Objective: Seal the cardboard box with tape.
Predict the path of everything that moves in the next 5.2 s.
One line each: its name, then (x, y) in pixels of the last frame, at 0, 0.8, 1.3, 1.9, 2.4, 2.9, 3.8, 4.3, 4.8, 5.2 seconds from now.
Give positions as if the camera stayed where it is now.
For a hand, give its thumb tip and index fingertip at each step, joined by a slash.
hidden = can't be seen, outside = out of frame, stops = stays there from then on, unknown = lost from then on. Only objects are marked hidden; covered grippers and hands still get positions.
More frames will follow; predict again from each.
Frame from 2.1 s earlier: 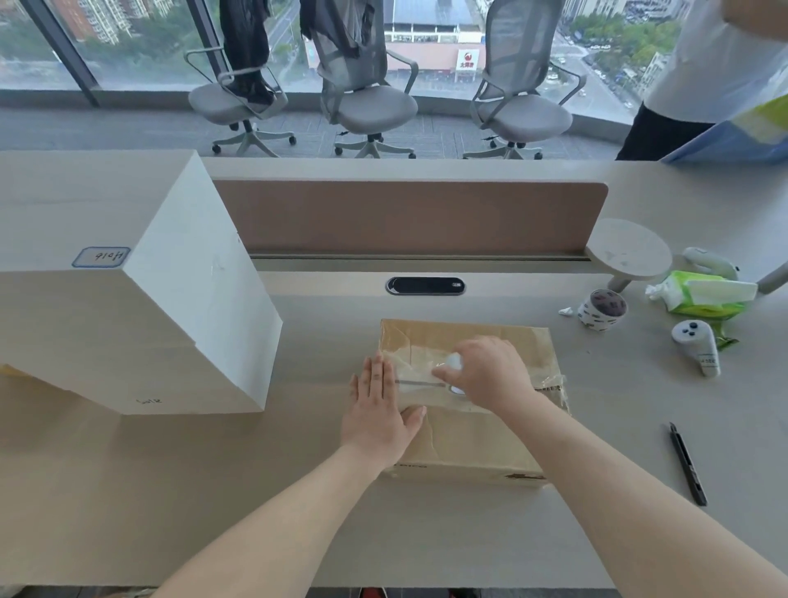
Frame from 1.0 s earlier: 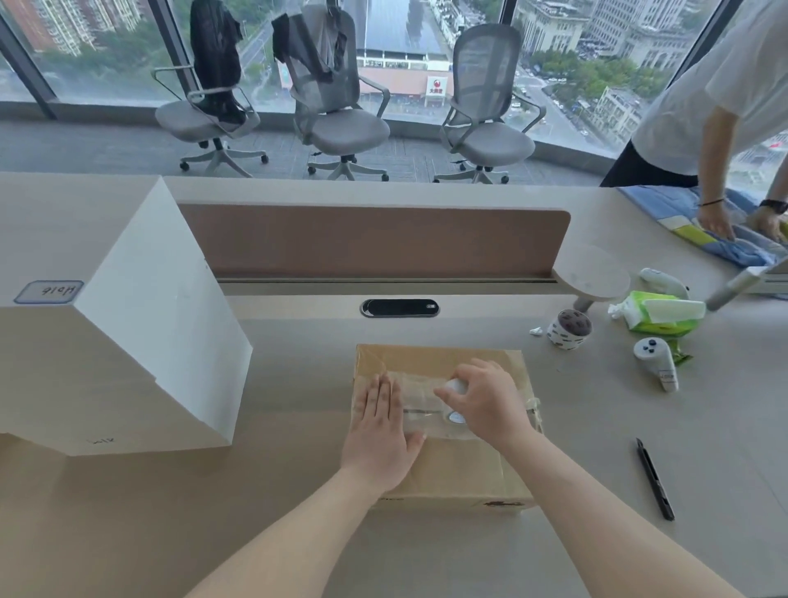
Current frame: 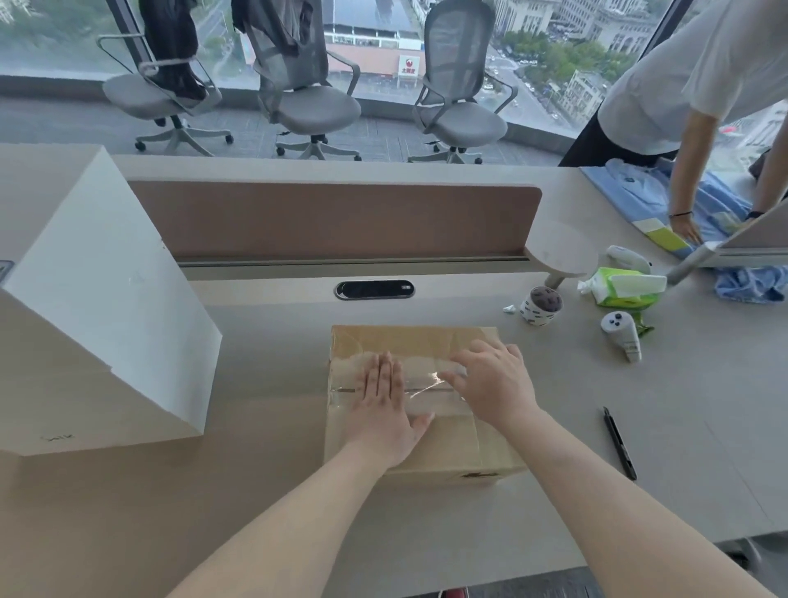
roll of clear tape: (463, 376) (504, 377) (518, 376) (548, 375) (534, 388) (528, 393) stops
black utility knife: (619, 444) (619, 444) (619, 444) (619, 444) (619, 444) (619, 444) (619, 444) (619, 444) (619, 444) (612, 429)
left hand: (427, 407)/(391, 358) (482, 414)/(419, 358) (506, 410)/(444, 355) (538, 410)/(473, 356) (535, 408)/(483, 357) (532, 400)/(506, 352) (537, 402)/(508, 348) (570, 409)/(566, 382) (616, 421)/(605, 404) (608, 420)/(597, 405)
right hand: (445, 365)/(454, 360) (500, 355)/(516, 369) (509, 366)/(530, 370) (533, 364)/(567, 373) (527, 372)/(546, 386) (529, 376)/(532, 381) (526, 383)/(541, 376) (595, 399)/(601, 403) (640, 434)/(638, 436) (628, 444)/(627, 447)

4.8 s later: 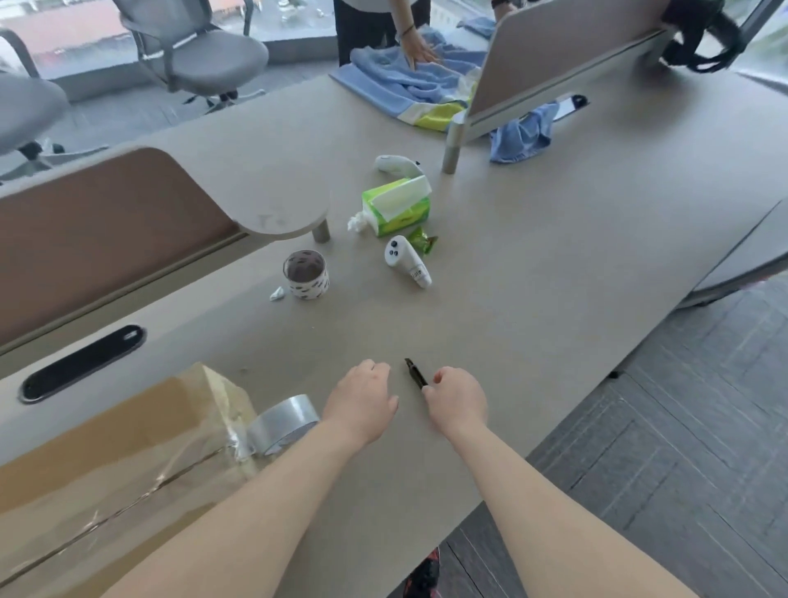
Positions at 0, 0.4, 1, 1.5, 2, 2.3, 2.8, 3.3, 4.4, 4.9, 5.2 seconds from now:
roll of clear tape: (284, 424) (284, 424) (288, 429) (288, 419) (287, 421) (296, 404) (309, 396) (307, 394) (336, 384) (314, 379) (253, 362)
black utility knife: (419, 379) (420, 379) (357, 376) (313, 417) (313, 431) (305, 451) (295, 432) (301, 434) (380, 414) (389, 423) (389, 423)
left hand: (395, 391)/(386, 370) (394, 387)/(386, 370) (299, 394)/(287, 387) (276, 420)/(263, 409) (279, 418)/(269, 414) (289, 403)/(290, 401) (289, 405)/(296, 399) (290, 400)/(292, 398) (323, 387)/(320, 385) (300, 381)/(294, 378) (233, 360)/(253, 352)
right hand: (431, 384)/(436, 381) (434, 392)/(437, 392) (357, 376)/(371, 376) (317, 416)/(328, 413) (315, 432)/(320, 434) (301, 459)/(306, 451) (284, 437)/(287, 434) (296, 444)/(292, 457) (375, 426)/(382, 415) (322, 393)/(323, 347) (251, 365)/(263, 357)

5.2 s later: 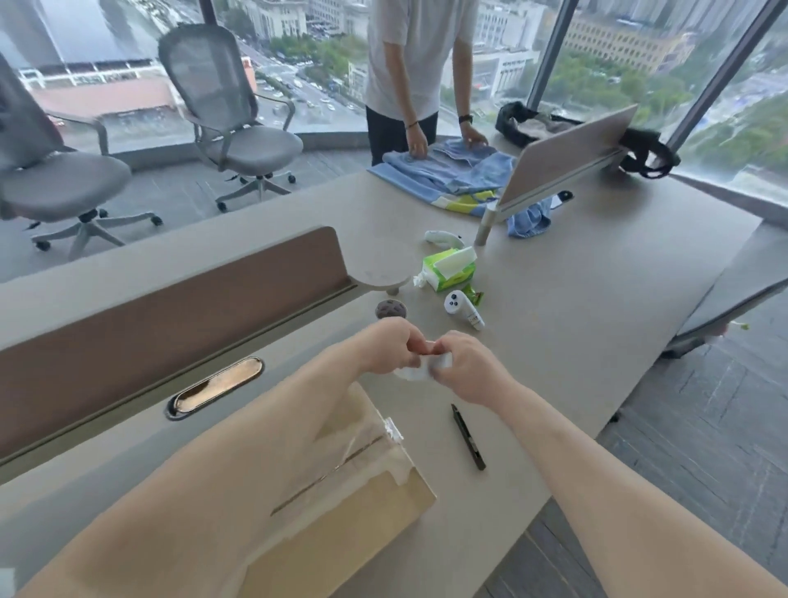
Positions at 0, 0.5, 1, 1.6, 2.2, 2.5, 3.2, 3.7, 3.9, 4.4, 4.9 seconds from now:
roll of clear tape: (422, 365) (409, 358) (430, 340) (415, 308) stops
left hand: (416, 362)/(424, 357) (386, 327)/(401, 312) (414, 303)/(417, 289) (404, 280)/(395, 285) (398, 279)/(391, 287) (395, 279)/(388, 287) (393, 279)/(386, 288) (393, 337)/(384, 343) (385, 391)/(379, 394) (388, 469)/(379, 422) (388, 469)/(377, 418)
right hand: (434, 362)/(434, 360) (412, 340)/(401, 324) (426, 307)/(423, 312) (420, 276)/(419, 281) (407, 274)/(408, 280) (406, 275)/(412, 277) (412, 274)/(425, 282) (420, 318)/(426, 318) (408, 371)/(409, 378) (401, 439)/(386, 432) (391, 445)/(382, 461)

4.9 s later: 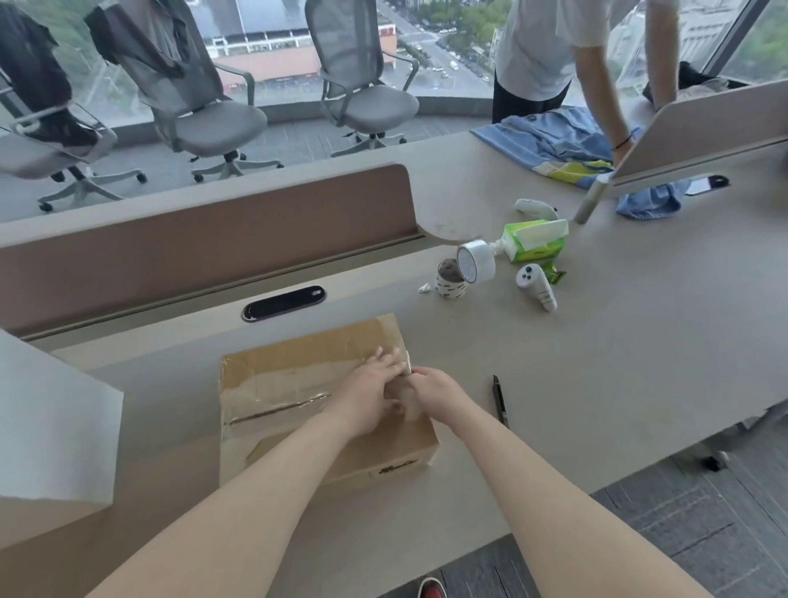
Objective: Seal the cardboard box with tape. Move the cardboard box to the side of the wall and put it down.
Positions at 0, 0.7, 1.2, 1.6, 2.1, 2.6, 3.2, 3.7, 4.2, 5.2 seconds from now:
taped brown cardboard box: (325, 404) (325, 404) (323, 407) (335, 407) (337, 409) (341, 409) (314, 459) outside hidden hidden
left hand: (401, 404)/(404, 356) (401, 404)/(399, 353) (372, 396)/(355, 361) (276, 406)/(228, 400) (266, 402)/(226, 401) (265, 406)/(239, 423) (233, 497)/(166, 545) outside unknown
right hand: (407, 381)/(395, 393) (417, 391)/(405, 397) (399, 389)/(402, 386) (353, 383)/(402, 371) (355, 377)/(403, 379) (355, 377)/(404, 379) (332, 415)/(371, 397) outside unknown

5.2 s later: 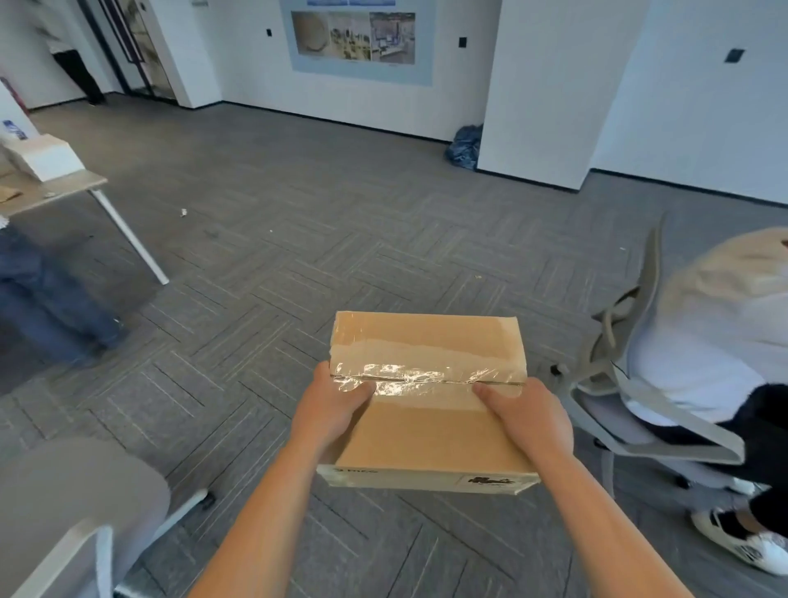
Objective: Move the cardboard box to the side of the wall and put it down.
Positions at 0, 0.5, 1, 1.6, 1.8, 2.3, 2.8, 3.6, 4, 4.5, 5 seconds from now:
taped brown cardboard box: (427, 399) (375, 238) (404, 176) (427, 120) (435, 107) (474, 91) (494, 74) (528, 66) (537, 61) (533, 71) (532, 107)
left hand: (372, 379)/(345, 368) (353, 247)/(339, 242) (385, 187)/(374, 186) (412, 135)/(403, 135) (422, 121)/(414, 121) (462, 103)/(455, 104) (481, 87)/(474, 88) (517, 77)/(510, 79) (526, 73)/(519, 74) (523, 83)/(516, 84) (522, 116)/(518, 116)
right hand: (477, 381)/(513, 389) (418, 247)/(447, 263) (435, 190)/(453, 205) (448, 134)/(464, 148) (455, 121)/(469, 135) (491, 105)/(501, 118) (508, 86)/(518, 96) (539, 78)/(548, 88) (547, 72)/(554, 81) (542, 81)/(548, 90) (540, 118)/(545, 123)

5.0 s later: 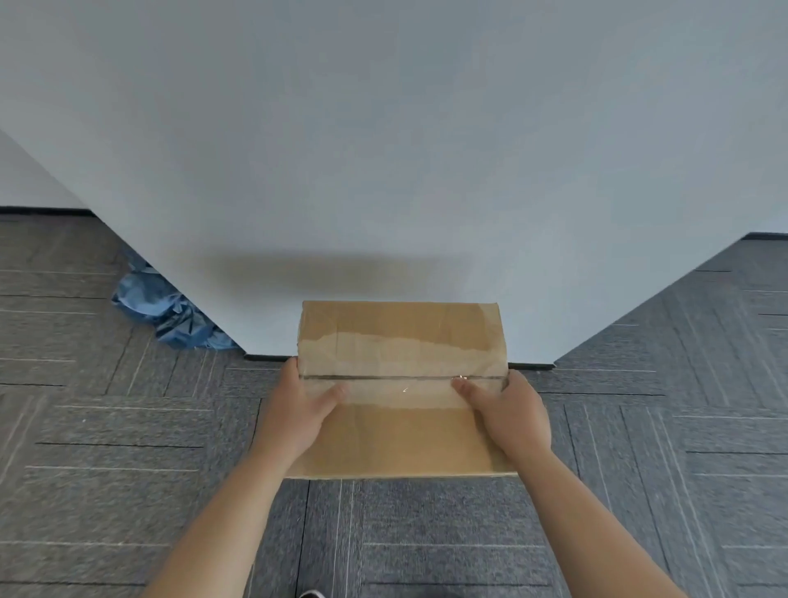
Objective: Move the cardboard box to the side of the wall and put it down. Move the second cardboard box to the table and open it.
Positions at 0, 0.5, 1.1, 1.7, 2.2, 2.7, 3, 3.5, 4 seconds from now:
left hand: (348, 379)/(320, 358) (376, 393)/(359, 384) (371, 390)/(356, 382) (372, 391)/(352, 382) (371, 390)/(354, 384) (376, 390)/(359, 377) (394, 390)/(382, 372) (438, 252)/(412, 229) unknown
right hand: (457, 377)/(488, 385) (436, 392)/(454, 396) (425, 391)/(443, 393) (424, 391)/(443, 395) (424, 392)/(445, 394) (422, 385)/(450, 374) (412, 384)/(425, 371) (485, 251)/(511, 224) unknown

